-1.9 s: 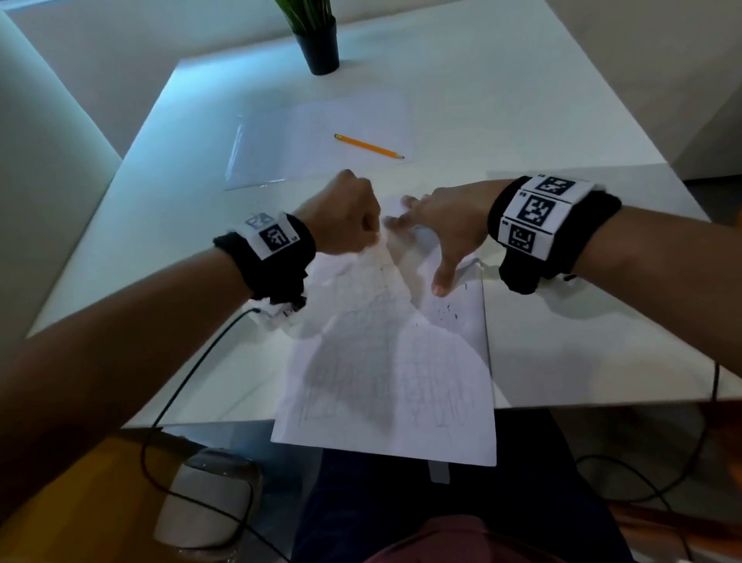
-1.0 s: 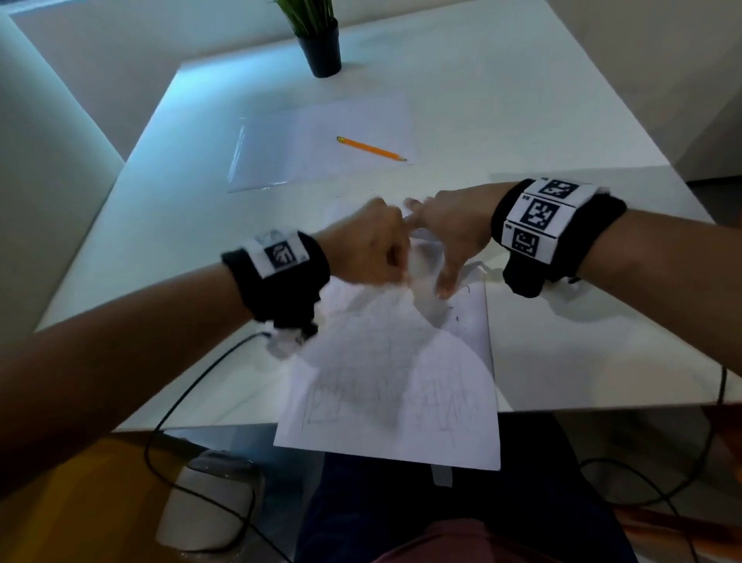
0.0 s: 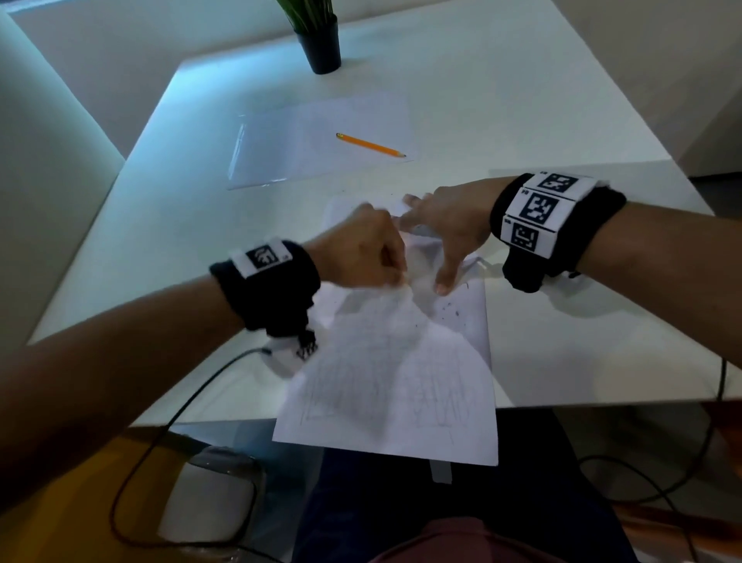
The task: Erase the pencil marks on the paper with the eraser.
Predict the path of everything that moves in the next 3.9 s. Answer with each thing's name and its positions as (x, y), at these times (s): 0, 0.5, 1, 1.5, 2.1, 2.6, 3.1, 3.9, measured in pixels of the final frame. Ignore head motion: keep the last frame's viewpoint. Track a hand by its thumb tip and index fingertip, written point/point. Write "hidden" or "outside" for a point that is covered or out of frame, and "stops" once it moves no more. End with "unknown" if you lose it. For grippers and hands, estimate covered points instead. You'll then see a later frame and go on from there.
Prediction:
small white eraser: (405, 282) (384, 246) (380, 246) (400, 282) (390, 252) (381, 234) (385, 250) (369, 229)
left hand: (395, 276)/(398, 276) (377, 243)/(379, 246) (373, 241)/(376, 244) (387, 276)/(391, 275) (385, 251)/(383, 252) (373, 230)/(374, 234) (378, 244)/(373, 247) (363, 226)/(359, 231)

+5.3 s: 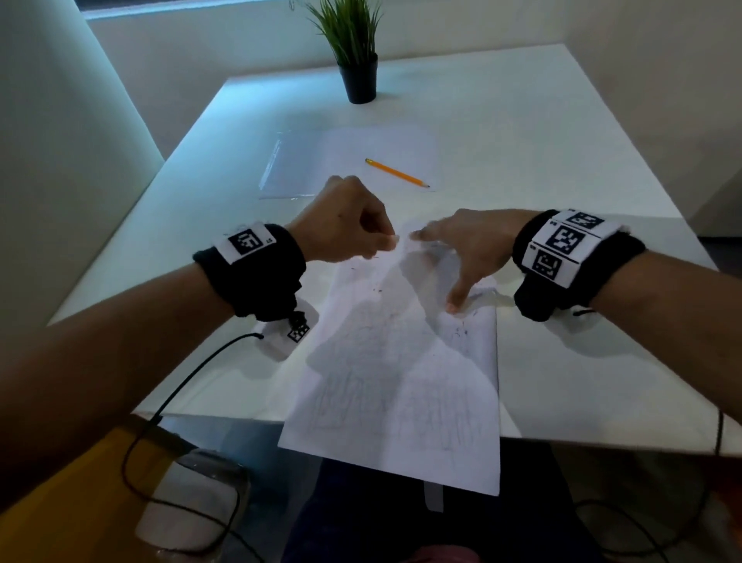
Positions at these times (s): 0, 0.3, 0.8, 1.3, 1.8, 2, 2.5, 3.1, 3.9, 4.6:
small white eraser: (395, 240) (392, 211) (393, 261) (398, 274) (398, 282) (399, 291) (405, 285) (393, 311) (390, 261) (377, 276)
left hand: (396, 242)/(388, 244) (389, 214)/(382, 211) (367, 329)/(376, 245) (371, 330)/(382, 246) (374, 332)/(391, 248) (374, 331)/(391, 247) (374, 327)/(390, 246) (373, 333)/(390, 249) (373, 330)/(386, 242) (376, 327)/(387, 242)
right hand: (443, 310)/(410, 231) (393, 220)/(398, 214) (394, 257)/(402, 259) (398, 272)/(406, 274) (399, 283)/(407, 284) (398, 289)/(407, 288) (405, 288)/(415, 288) (398, 299)/(403, 298) (388, 264)/(394, 261) (376, 272)/(384, 270)

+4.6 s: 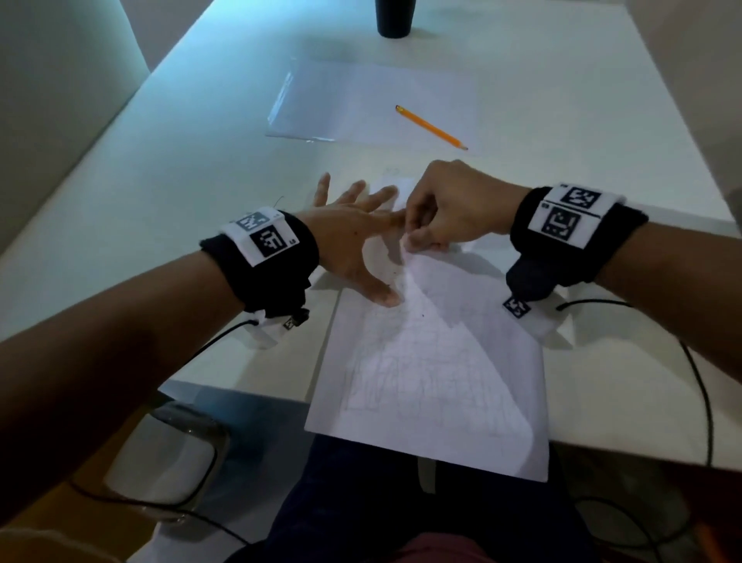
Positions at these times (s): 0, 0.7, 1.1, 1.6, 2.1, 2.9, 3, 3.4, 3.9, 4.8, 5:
small white eraser: (406, 246) (404, 259) (427, 231) (426, 250) (423, 267) (434, 240) (439, 220) (406, 252) (396, 266) (409, 255) (405, 270)
left hand: (402, 304)/(418, 208) (402, 304)/(418, 209) (403, 304)/(418, 204) (402, 305)/(418, 206) (402, 306)/(419, 206) (402, 304)/(413, 200) (401, 303)/(402, 196) (400, 303)/(403, 195) (402, 306)/(410, 202) (403, 305)/(407, 198) (405, 304)/(404, 197)
right hand: (406, 242)/(416, 240) (410, 253)/(415, 251) (428, 233)/(435, 233) (428, 252)/(436, 251) (427, 263)/(433, 263) (436, 238)/(443, 236) (440, 215)/(449, 214) (412, 243)/(413, 244) (399, 259)/(400, 261) (412, 250)/(420, 250) (411, 262)/(423, 261)

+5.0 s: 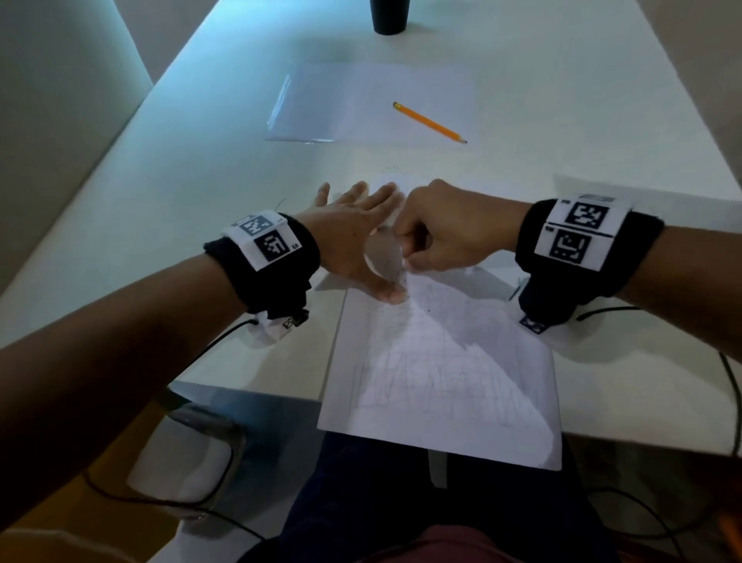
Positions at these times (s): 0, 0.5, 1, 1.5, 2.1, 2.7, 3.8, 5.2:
small white eraser: (406, 266) (406, 272) (404, 244) (404, 215) (399, 224) (400, 221) (382, 259) (385, 232)
left hand: (406, 299)/(403, 194) (406, 300)/(402, 192) (405, 301)/(407, 195) (404, 300)/(405, 193) (402, 300)/(405, 198) (403, 297)/(404, 189) (386, 283)/(405, 215) (388, 283)/(402, 205)
right hand: (412, 258)/(423, 256) (411, 262)/(422, 263) (407, 242)/(412, 240) (410, 218)/(415, 217) (403, 226)/(407, 226) (406, 214)/(416, 217) (387, 254)/(396, 251) (392, 234)/(395, 235)

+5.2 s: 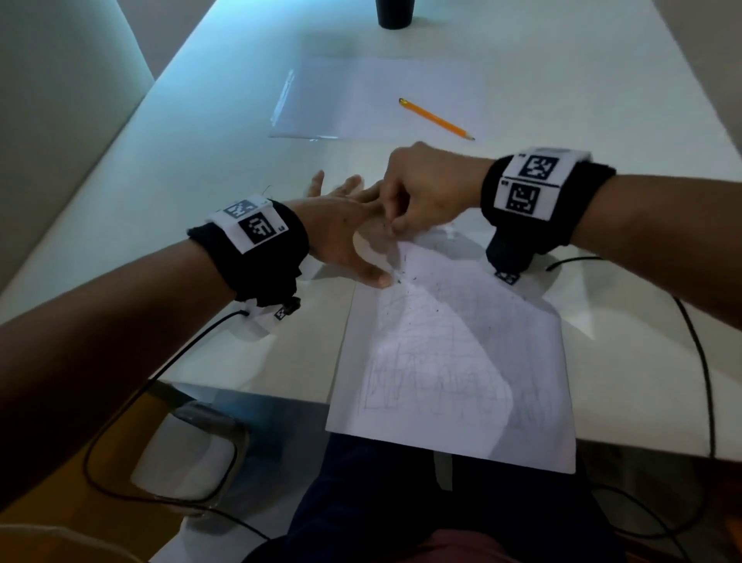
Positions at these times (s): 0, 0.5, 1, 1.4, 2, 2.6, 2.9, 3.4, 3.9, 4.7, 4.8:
small white eraser: (392, 231) (388, 253) (400, 231) (399, 267) (402, 282) (394, 235) (391, 277) (407, 233) (434, 240) (401, 236) (389, 266)
white paper with pencil marks: (454, 311) (455, 310) (455, 310) (457, 308) (457, 310) (455, 309) (457, 310) (457, 306) (452, 298) (446, 297) (446, 297)
left hand: (395, 284)/(409, 204) (396, 288)/(409, 224) (394, 288)/(402, 192) (393, 288)/(400, 193) (395, 291)/(399, 191) (394, 286)/(404, 193) (393, 292)/(402, 195) (394, 290)/(396, 185) (394, 277)/(402, 175) (393, 304)/(408, 209) (391, 306)/(410, 223)
right hand: (400, 234)/(402, 234) (392, 253)/(402, 252) (405, 231)/(409, 230) (402, 262)/(412, 259) (406, 279)/(414, 278) (398, 239)/(403, 238) (401, 273)/(407, 276) (412, 233)/(420, 233) (432, 235)/(439, 235) (408, 234)/(404, 239) (397, 258)/(398, 263)

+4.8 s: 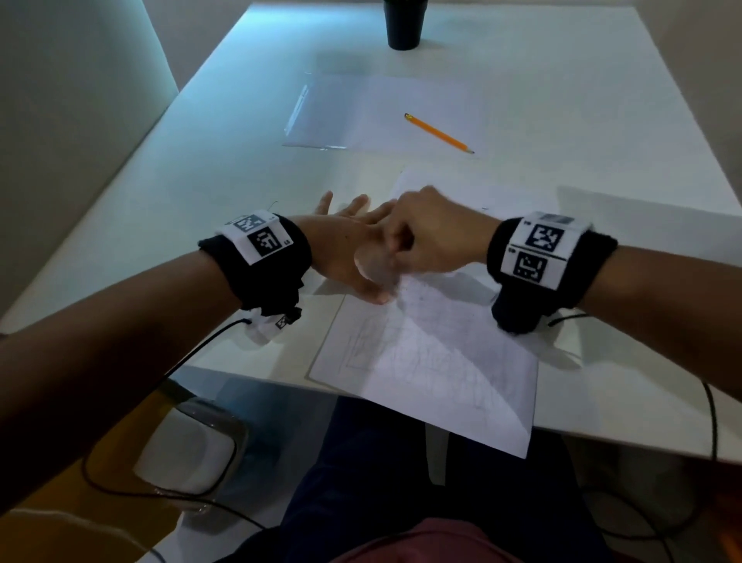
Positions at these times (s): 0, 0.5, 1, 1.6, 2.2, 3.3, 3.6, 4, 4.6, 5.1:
small white eraser: (390, 265) (389, 243) (379, 266) (384, 272) (392, 285) (403, 279) (403, 284) (402, 267) (404, 259) (386, 289)
left hand: (390, 302)/(411, 227) (394, 303)/(407, 224) (394, 304)/(408, 240) (389, 309)/(408, 228) (388, 311)/(405, 214) (387, 309)/(399, 205) (389, 310)/(399, 205) (389, 309)/(401, 210) (390, 310)/(401, 207) (390, 310)/(406, 221)
right hand: (397, 258)/(397, 263) (393, 243)/(392, 246) (384, 266)/(387, 269) (389, 268)/(393, 271) (399, 279)/(405, 282) (409, 273)/(417, 277) (412, 276)/(419, 280) (409, 264)/(415, 266) (407, 259)/(409, 259) (389, 285)/(392, 288)

